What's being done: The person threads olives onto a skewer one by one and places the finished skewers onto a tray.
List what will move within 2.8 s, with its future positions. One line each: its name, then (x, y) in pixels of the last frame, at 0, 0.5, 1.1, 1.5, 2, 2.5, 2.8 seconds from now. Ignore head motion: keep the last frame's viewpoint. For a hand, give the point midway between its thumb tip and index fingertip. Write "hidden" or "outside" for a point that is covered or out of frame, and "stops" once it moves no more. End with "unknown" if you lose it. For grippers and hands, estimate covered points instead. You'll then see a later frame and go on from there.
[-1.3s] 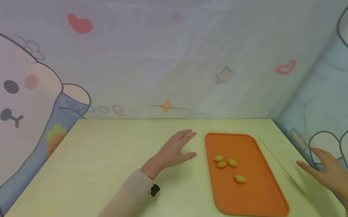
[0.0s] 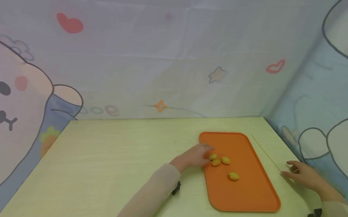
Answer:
thin wooden skewer: (272, 161) (272, 161) (272, 161) (272, 161) (273, 159) (269, 145) (261, 142)
yellow-green olive: (213, 157) (213, 157) (213, 157) (213, 156) (211, 153) (202, 146) (191, 149)
left hand: (209, 152) (210, 153) (208, 155) (208, 154) (208, 152) (199, 145) (190, 146)
right hand: (276, 163) (273, 165) (273, 166) (274, 167) (278, 161) (274, 153) (269, 149)

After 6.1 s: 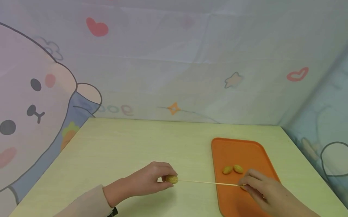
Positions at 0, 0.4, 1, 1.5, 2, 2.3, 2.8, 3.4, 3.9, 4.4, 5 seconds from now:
thin wooden skewer: (215, 183) (214, 183) (211, 182) (208, 182) (205, 183) (203, 183) (200, 182) (197, 182) (195, 181) (193, 182) (190, 181)
yellow-green olive: (172, 180) (173, 180) (174, 180) (176, 180) (178, 181) (179, 181) (181, 180) (183, 180) (187, 181) (190, 181) (196, 183)
left hand: (173, 178) (174, 179) (176, 178) (177, 179) (178, 179) (180, 180) (181, 179) (184, 178) (187, 178) (190, 179) (195, 179)
right hand: (234, 184) (234, 185) (233, 182) (230, 182) (227, 183) (225, 182) (222, 181) (219, 181) (217, 180) (215, 182) (213, 183)

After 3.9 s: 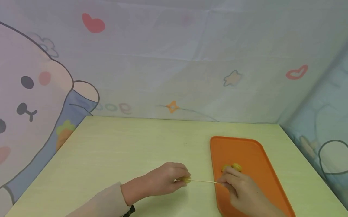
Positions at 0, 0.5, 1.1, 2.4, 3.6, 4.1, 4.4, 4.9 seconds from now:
thin wooden skewer: (194, 180) (191, 181) (189, 180) (189, 185) (235, 174) (242, 173) (241, 174) (240, 175)
yellow-green olive: (185, 180) (189, 180) (195, 182) (206, 189) (249, 178) (261, 180) (260, 180) (258, 181)
left hand: (186, 177) (189, 178) (193, 178) (205, 186) (208, 163) (208, 159) (216, 162) (223, 163)
right hand: (215, 179) (214, 181) (211, 182) (215, 187) (256, 182) (269, 184) (266, 180) (265, 183)

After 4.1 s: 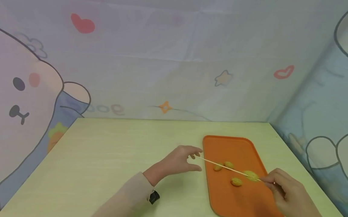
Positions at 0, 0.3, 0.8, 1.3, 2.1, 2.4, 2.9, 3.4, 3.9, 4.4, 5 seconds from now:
thin wooden skewer: (233, 170) (232, 171) (230, 172) (231, 172) (230, 170) (231, 169) (225, 165) (214, 164) (205, 168) (199, 176) (197, 178)
yellow-green olive: (251, 176) (249, 176) (247, 177) (247, 177) (246, 175) (247, 173) (243, 171) (231, 167) (222, 170) (216, 177) (214, 178)
yellow-green olive: (218, 167) (218, 167) (218, 167) (218, 167) (219, 165) (218, 163) (201, 162) (178, 162) (159, 167) (152, 175) (152, 176)
left hand: (200, 158) (208, 161) (215, 161) (215, 162) (214, 165) (214, 164) (199, 160) (180, 160) (161, 166) (155, 174) (155, 175)
right hand: (258, 179) (255, 176) (255, 178) (257, 181) (256, 179) (256, 177) (252, 173) (239, 169) (228, 170) (224, 176) (223, 178)

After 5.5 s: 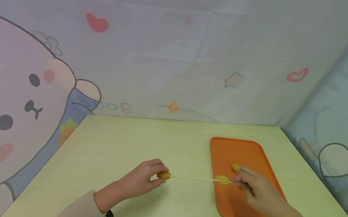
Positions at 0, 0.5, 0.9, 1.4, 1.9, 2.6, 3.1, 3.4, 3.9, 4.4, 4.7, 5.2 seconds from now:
thin wooden skewer: (205, 179) (206, 179) (206, 179) (204, 178) (202, 178) (200, 178) (197, 177) (196, 177) (194, 176) (192, 177) (191, 177) (189, 177)
yellow-green olive: (222, 180) (223, 180) (223, 180) (221, 179) (219, 178) (217, 178) (214, 178) (212, 178) (211, 178) (209, 178) (208, 178) (206, 179)
yellow-green olive: (164, 175) (167, 176) (169, 176) (171, 175) (172, 175) (174, 176) (176, 176) (177, 175) (179, 175) (181, 176) stops
left hand: (166, 174) (170, 175) (172, 175) (173, 175) (174, 175) (175, 176) (177, 176) (178, 176) (179, 175) (181, 175) stops
right hand: (231, 180) (232, 180) (231, 180) (230, 179) (228, 179) (226, 179) (223, 179) (222, 179) (220, 178) (218, 178) (216, 178) (214, 179)

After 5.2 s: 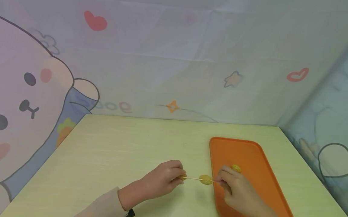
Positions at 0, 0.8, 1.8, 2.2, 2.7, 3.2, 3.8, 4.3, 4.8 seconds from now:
thin wooden skewer: (189, 178) (185, 178) (185, 179) (186, 179) (188, 182) (195, 180) (224, 172) (242, 174) (247, 176)
yellow-green olive: (206, 180) (202, 180) (202, 181) (203, 182) (205, 185) (212, 182) (244, 180) (263, 182) (267, 183)
yellow-green olive: (182, 177) (184, 178) (189, 179) (191, 180) (192, 183) (198, 180) (228, 173) (245, 174) (249, 175)
left hand: (183, 176) (185, 177) (189, 178) (191, 179) (194, 181) (197, 179) (188, 162) (197, 165) (222, 173)
right hand: (214, 180) (210, 179) (210, 181) (210, 181) (214, 183) (222, 182) (253, 182) (273, 186) (279, 188)

